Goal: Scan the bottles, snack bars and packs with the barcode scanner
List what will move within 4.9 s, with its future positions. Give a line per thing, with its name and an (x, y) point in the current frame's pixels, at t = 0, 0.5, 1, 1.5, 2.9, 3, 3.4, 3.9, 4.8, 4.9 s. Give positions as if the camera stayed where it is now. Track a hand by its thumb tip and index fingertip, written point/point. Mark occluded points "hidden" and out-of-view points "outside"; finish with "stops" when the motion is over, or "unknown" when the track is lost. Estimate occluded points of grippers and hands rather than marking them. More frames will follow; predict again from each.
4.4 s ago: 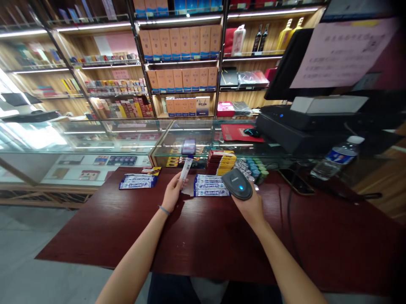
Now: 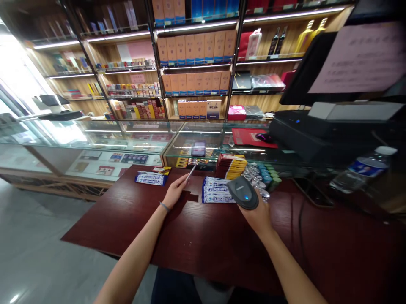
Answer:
black barcode scanner: (243, 193) (262, 187) (260, 187) (251, 191) (231, 200) (229, 201) (236, 197) (241, 193) (237, 192) (248, 189)
blue and white snack bar: (190, 174) (224, 182) (225, 181) (218, 180) stops
blue and white snack bar: (149, 182) (149, 182) (149, 182) (149, 182) (152, 180) (155, 177) (174, 168) (189, 178) (190, 179) (192, 174)
left hand: (187, 181)/(189, 175) (215, 184)/(219, 182) (218, 182)/(222, 182) (190, 179)/(195, 175) (150, 185)/(152, 184) (152, 180)/(153, 178) (177, 170)/(175, 170) (188, 179)/(191, 179) (188, 179)/(192, 179) (192, 180)/(193, 175)
right hand: (239, 198)/(245, 189) (253, 193)/(264, 188) (250, 193)/(261, 187) (243, 196)/(253, 188) unknown

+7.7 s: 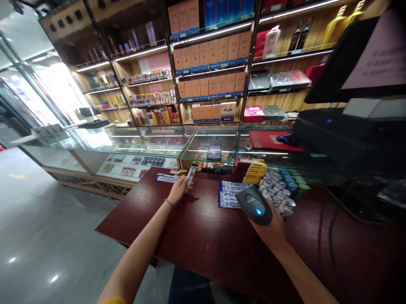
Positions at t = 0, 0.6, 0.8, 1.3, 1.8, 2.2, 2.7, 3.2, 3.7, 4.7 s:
black barcode scanner: (254, 205) (248, 206) (244, 210) (268, 200) (289, 197) (290, 198) (283, 201) (252, 211) (250, 212) (251, 204)
blue and white snack bar: (190, 177) (208, 184) (208, 184) (206, 179) (242, 186) (243, 186) (237, 185) stops
blue and white snack bar: (166, 179) (166, 179) (166, 179) (166, 179) (166, 179) (166, 179) (166, 179) (166, 179) (171, 184) (207, 181)
left hand: (189, 178)/(190, 181) (210, 186)/(211, 186) (210, 186)/(211, 186) (208, 183)/(208, 177) (233, 190)/(238, 189) (239, 188)/(243, 189) (214, 182)/(217, 179) (168, 183)/(171, 178) (169, 185)/(169, 182) (205, 178)/(209, 181)
right hand: (250, 208)/(254, 199) (253, 212)/(251, 198) (251, 215)/(248, 210) (263, 205)/(271, 194) (276, 201)/(290, 196) (277, 202)/(292, 195) (271, 204)/(284, 195) (251, 213)/(249, 203) (251, 214)/(249, 203) (255, 210)/(256, 195)

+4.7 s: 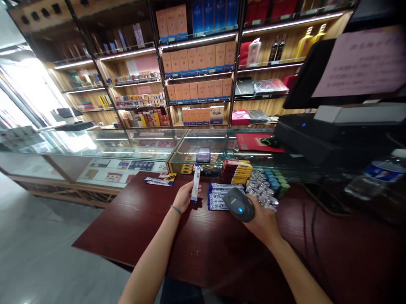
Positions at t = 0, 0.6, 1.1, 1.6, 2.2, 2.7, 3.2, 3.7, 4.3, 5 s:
black barcode scanner: (239, 204) (236, 207) (267, 197) (270, 197) (268, 198) (249, 205) (229, 212) (233, 211) (231, 206) (246, 199)
blue and white snack bar: (196, 183) (197, 185) (221, 184) (232, 188) (232, 189) (225, 189) hidden hidden hidden hidden
blue and white snack bar: (158, 182) (158, 182) (158, 182) (158, 182) (158, 182) (158, 182) (162, 182) (164, 179) (192, 184) (192, 181)
left hand: (194, 181)/(198, 183) (197, 185)/(199, 184) (211, 189)/(214, 184) (226, 192)/(231, 191) (222, 192)/(226, 188) (173, 187)/(177, 182) (152, 186)/(157, 176) (159, 182)/(163, 180) (191, 185)/(192, 186) (191, 184)/(191, 184)
right hand: (243, 209)/(243, 195) (241, 213)/(238, 200) (257, 201)/(269, 193) stops

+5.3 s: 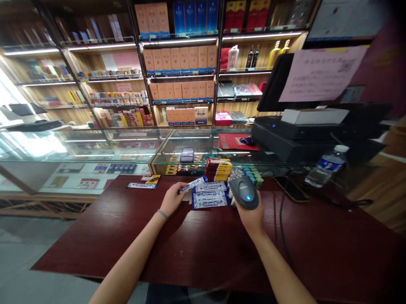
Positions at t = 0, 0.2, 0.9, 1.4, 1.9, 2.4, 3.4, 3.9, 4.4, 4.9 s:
black barcode scanner: (244, 191) (247, 191) (247, 193) (241, 194) (232, 201) (223, 207) (226, 202) (216, 204) (225, 198) (250, 192)
blue and white snack bar: (193, 184) (209, 193) (214, 194) (209, 194) (209, 194) (209, 194) hidden hidden hidden hidden
blue and white snack bar: (141, 186) (141, 186) (141, 186) (141, 186) (141, 186) (143, 190) (170, 179) (179, 183) (180, 182) (212, 186)
left hand: (187, 190)/(188, 186) (200, 197)/(203, 191) (207, 198)/(209, 191) (182, 188)/(185, 181) (142, 188)/(143, 179) (142, 193)/(141, 183) (170, 178)/(173, 181) (177, 183)/(180, 186) (180, 185)/(182, 183) (202, 189)/(205, 185)

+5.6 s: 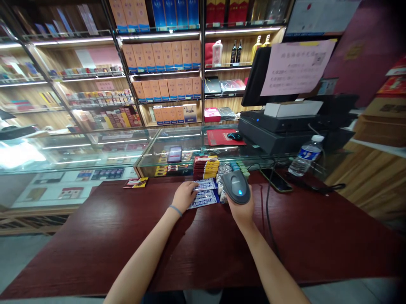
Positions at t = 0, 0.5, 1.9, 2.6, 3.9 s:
black barcode scanner: (236, 187) (231, 187) (211, 197) (217, 195) (205, 205)
yellow and red pack: (136, 182) (136, 182) (143, 187) (158, 177) (158, 180)
left hand: (196, 191)/(199, 186) (185, 187)/(188, 184) (142, 192)/(142, 184) (152, 176)/(158, 176) (154, 182)/(158, 178)
right hand: (226, 192)/(237, 184) (223, 193)/(233, 185) (208, 202)/(211, 192) (212, 200)/(217, 191) (211, 210)/(205, 199)

